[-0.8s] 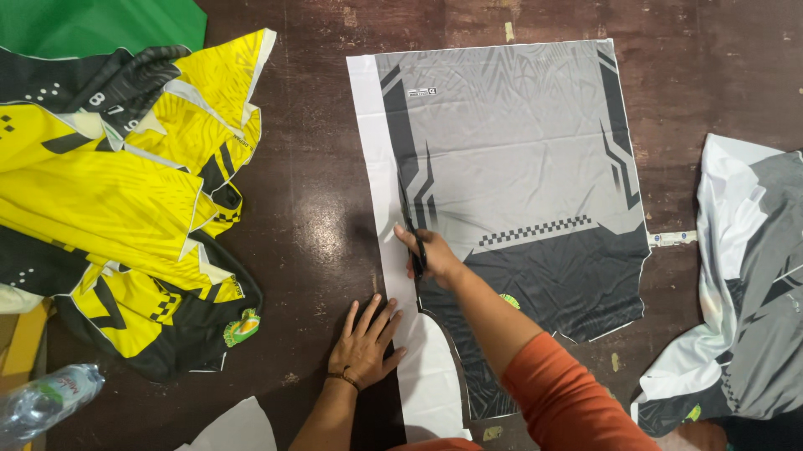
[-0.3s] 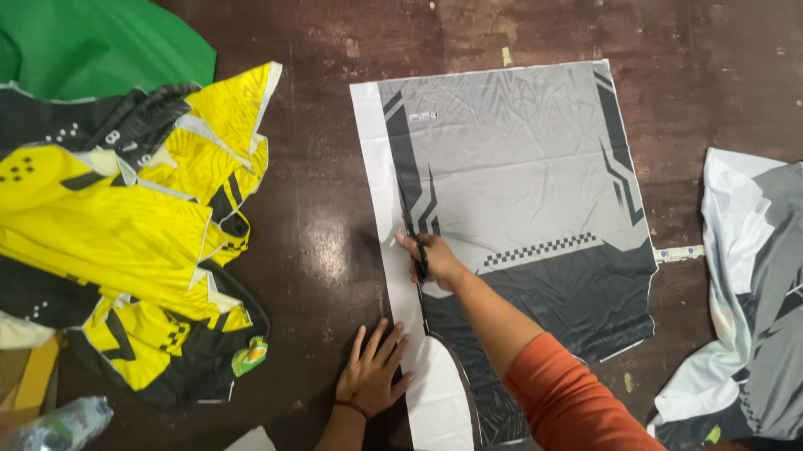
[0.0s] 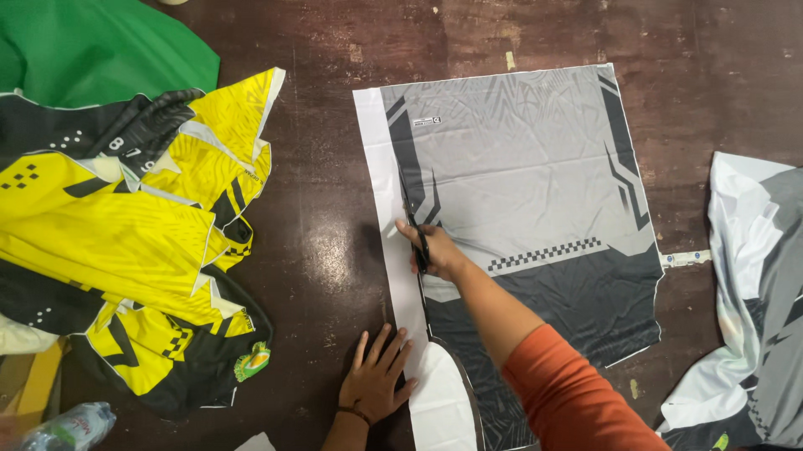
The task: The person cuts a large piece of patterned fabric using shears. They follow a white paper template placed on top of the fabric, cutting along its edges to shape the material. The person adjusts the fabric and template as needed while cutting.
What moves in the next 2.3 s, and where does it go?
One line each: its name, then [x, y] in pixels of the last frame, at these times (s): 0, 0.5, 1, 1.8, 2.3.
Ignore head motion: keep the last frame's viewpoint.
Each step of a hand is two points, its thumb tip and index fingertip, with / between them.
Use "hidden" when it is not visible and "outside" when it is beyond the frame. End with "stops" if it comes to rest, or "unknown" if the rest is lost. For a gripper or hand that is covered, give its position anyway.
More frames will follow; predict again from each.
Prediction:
black shears: [418, 238] [415, 220] [410, 204] [403, 166] [400, 138]
right hand: [398, 222]/[412, 230] [391, 206]/[401, 220] [385, 184]/[397, 202] [380, 151]/[398, 174] [379, 138]/[399, 155]

